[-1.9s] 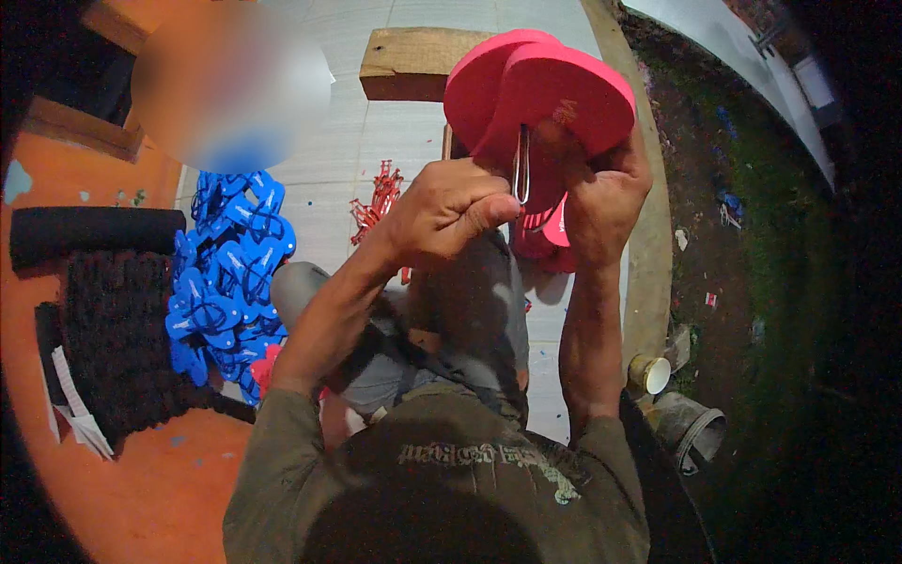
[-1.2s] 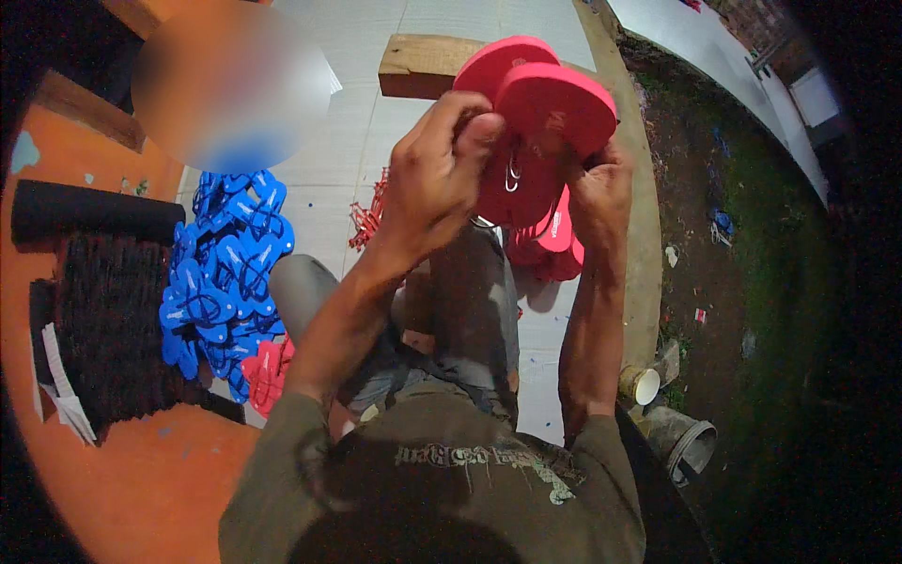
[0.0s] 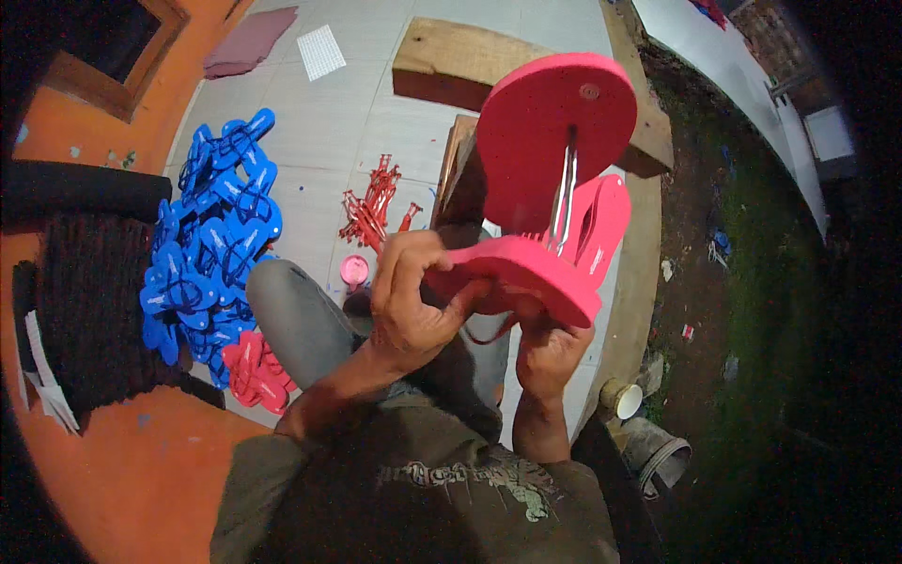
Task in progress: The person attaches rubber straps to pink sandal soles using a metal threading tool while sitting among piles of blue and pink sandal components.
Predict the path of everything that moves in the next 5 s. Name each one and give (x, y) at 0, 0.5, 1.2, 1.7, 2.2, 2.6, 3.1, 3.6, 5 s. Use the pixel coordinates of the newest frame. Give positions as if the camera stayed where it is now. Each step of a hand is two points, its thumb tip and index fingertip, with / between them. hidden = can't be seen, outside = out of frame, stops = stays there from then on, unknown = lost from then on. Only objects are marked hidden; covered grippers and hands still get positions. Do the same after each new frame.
pink sandal with red strap: (510, 275) (442, 332) (394, 302) (395, 330) stops
pink sandal sole: (547, 134) (547, 134) (547, 134) (547, 134) (547, 134) (547, 134) (533, 122) (562, 140) (514, 237)
red rubber strap: hidden hidden hidden (562, 334) (460, 299) (532, 235) (552, 206) hidden hidden
left hand: (482, 282)/(455, 264) (382, 311)/(371, 294) (374, 274)/(374, 268) (409, 246)/(407, 246) (436, 250)/(450, 241) (518, 243)/(524, 230) (532, 231)/(528, 213) (591, 123)/(552, 87) (523, 224)/(543, 180)
right hand: (511, 298)/(526, 266) (474, 305)/(484, 292) (508, 313)/(507, 309) (559, 377)/(557, 372) (486, 343)/(487, 338) (609, 113)/(637, 90) (573, 80)/(575, 80) (593, 127)/(581, 115) (582, 221)/(572, 185)

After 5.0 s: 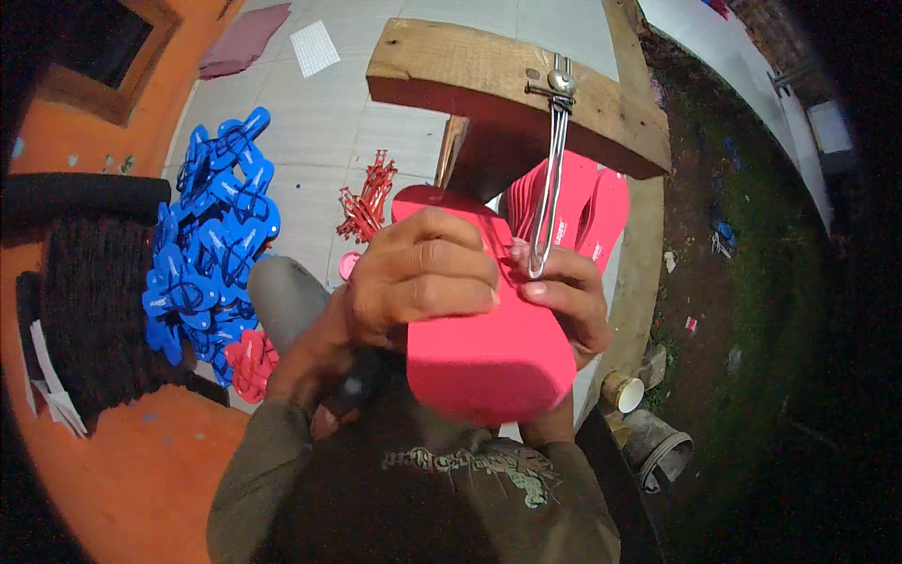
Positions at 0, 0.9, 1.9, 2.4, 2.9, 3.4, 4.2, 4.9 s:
pink sandal sole: (479, 310) (501, 312) (504, 325) (529, 122) (529, 122) (529, 122) (508, 113) (512, 117)
red rubber strap: hidden hidden hidden (466, 212) (453, 258) (464, 238) (485, 261) (476, 265)
left hand: (471, 331)/(490, 295) (490, 319)/(502, 300) (494, 305)/(505, 263) (441, 164)/(407, 154) (442, 266)/(440, 260) (277, 277)/(320, 263) (593, 78)/(559, 69) (606, 69)/(560, 68)
right hand: (529, 325)/(526, 284) (548, 340)/(550, 285) (523, 306)/(556, 270) (486, 222)/(488, 218) (456, 306)/(457, 290) (575, 320)/(571, 297) (552, 249)/(522, 239) (548, 254)/(518, 224)

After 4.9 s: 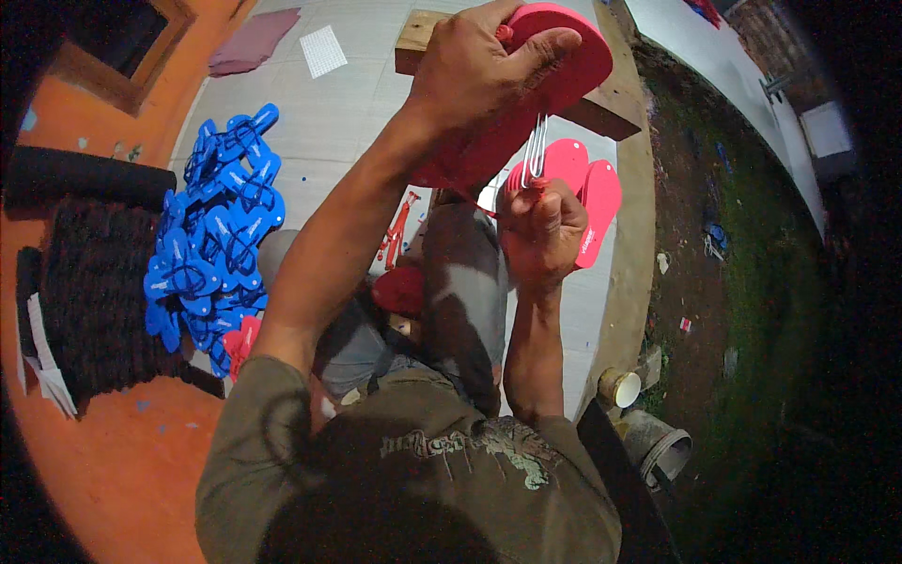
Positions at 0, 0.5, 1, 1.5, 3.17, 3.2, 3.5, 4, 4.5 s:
pink sandal sole: (514, 106) (498, 108) (533, 98) (555, 254) (561, 171) (567, 153) (571, 57) (567, 83) (574, 75)
red rubber strap: (486, 210) (484, 218) (507, 211) (438, 222) (523, 209) (530, 187) (501, 88) (539, 69) (533, 58)
left hand: (589, 36)/(554, 45) (563, 33)/(538, 30) (547, 25)/(527, 25) (514, 212)/(509, 186) (559, 74)/(539, 74) (561, 67)/(541, 66) (510, 60)/(500, 71) (548, 70)/(532, 81) (536, 60)/(532, 92)
right hand: (552, 202)/(523, 180) (549, 168)/(520, 194) (582, 83)/(563, 75) (580, 224)/(582, 195) (584, 98)/(603, 77) (584, 90)/(603, 74) (579, 31)/(606, 19) (584, 28)/(594, 11) (587, 32)/(591, 14)

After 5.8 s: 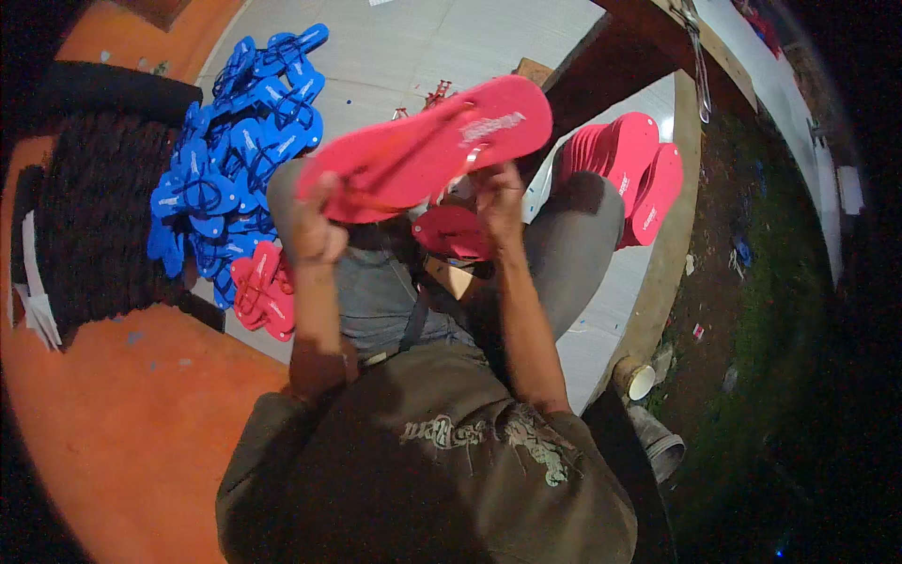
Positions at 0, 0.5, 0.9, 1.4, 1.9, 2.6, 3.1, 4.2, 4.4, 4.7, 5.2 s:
pink sandal with red strap: (454, 233) (518, 241) (534, 318) (534, 319) (472, 208) (243, 244) (251, 245) stops
pink sandal sole: (426, 152) (390, 176) (490, 239) (501, 262) (493, 233) (256, 260) stops
red rubber strap: (395, 169) (364, 195) (493, 277) (519, 292) (462, 229) (249, 259) (248, 248) hidden hidden hidden hidden
pink sandal sole: (630, 158) (630, 158) (630, 158) (630, 158) (630, 158) (645, 169) (534, 217) (695, 155) (667, 130) (613, 186) (604, 196)
left hand: (319, 182)/(326, 166) (269, 136)/(290, 123) (472, 154)/(477, 150) (500, 199)/(494, 186) (390, 226)/(383, 199) (229, 296)/(244, 284) (525, 192)/(511, 164) (703, 157)/(684, 106) (679, 135)/(660, 82) (614, 192)/(613, 142) (612, 195)/(615, 148)
right hand: (495, 175)/(484, 161) (570, 217)/(594, 206) (589, 308)/(615, 292) (564, 324)/(576, 307) (674, 204)/(679, 190) (622, 174)/(655, 183) (483, 295)/(554, 261) (709, 171)/(733, 148) (692, 150)/(700, 121) (685, 98)/(650, 129) (683, 185)/(655, 168)

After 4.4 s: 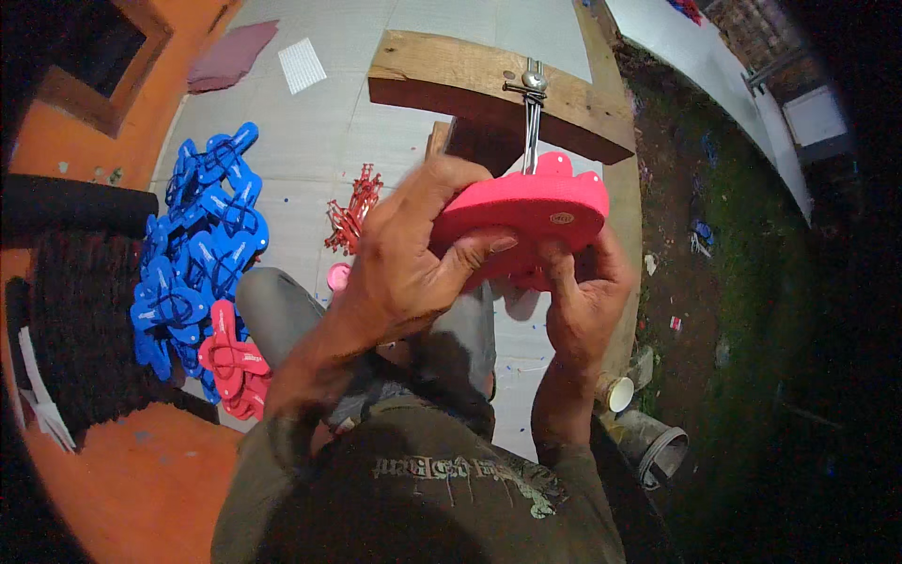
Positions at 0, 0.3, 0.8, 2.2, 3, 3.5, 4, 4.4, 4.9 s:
pink sandal sole: (519, 223) (468, 297) (466, 303) (511, 134) stops
pink sandal sole: (587, 229) (587, 229) (587, 229) (584, 212) (504, 310) (519, 294) (529, 160) stops
left hand: (514, 243)/(487, 193) (453, 317)/(437, 282) (454, 318)/(442, 285) (400, 245)/(380, 243) (477, 324)/(480, 299) (493, 280)/(498, 256) (256, 189)/(252, 195) (208, 237)/(214, 240) (209, 237)/(215, 240)
right hand: (540, 243)/(557, 200) (526, 192)/(498, 231) (528, 287)/(508, 268) (566, 228)/(605, 226) (514, 319)/(522, 292) (548, 298)/(563, 279) (385, 268)/(389, 266) (373, 259)/(377, 251) (363, 300)/(353, 278)

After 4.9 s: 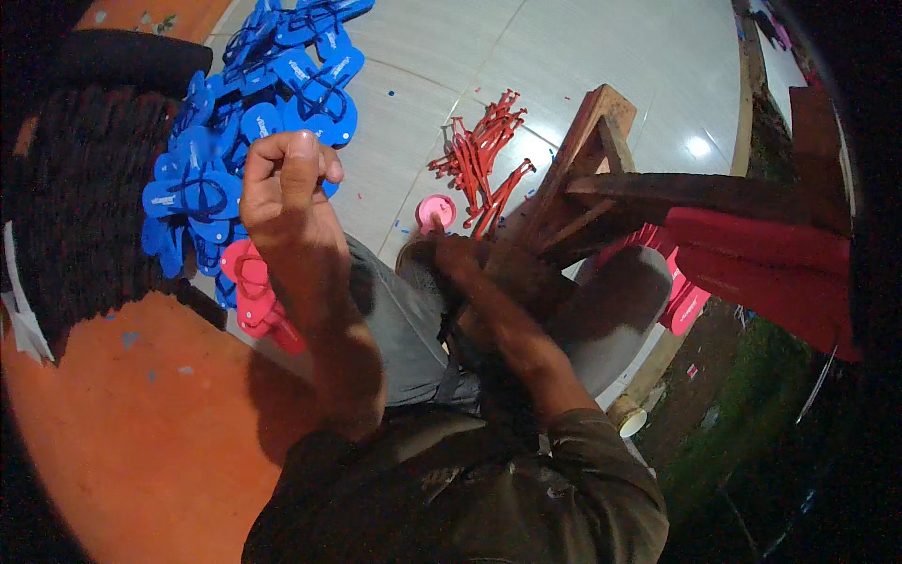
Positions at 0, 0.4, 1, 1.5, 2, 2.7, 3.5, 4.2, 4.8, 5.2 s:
red rubber strap: (502, 196) (502, 196) (502, 196) (502, 196) (502, 196) (502, 196) (502, 196) (525, 189) (583, 253) (588, 272)
left hand: (299, 141)/(308, 148) (334, 143)/(339, 149) (395, 137)/(394, 146) (415, 133)/(410, 149) (434, 139)/(427, 150) (456, 143)/(450, 152) (360, 164)/(360, 168) (415, 160)/(404, 164) (542, 235)/(537, 225) (569, 262)/(571, 238)
right hand: (441, 245)/(436, 215) (428, 234)/(438, 205) (752, 410)/(811, 382) (712, 405)/(784, 384) (756, 327)/(808, 313) (747, 352)/(792, 350) (533, 241)/(572, 234) (516, 183)/(529, 166) (588, 268)/(583, 242) (588, 282)/(594, 265)

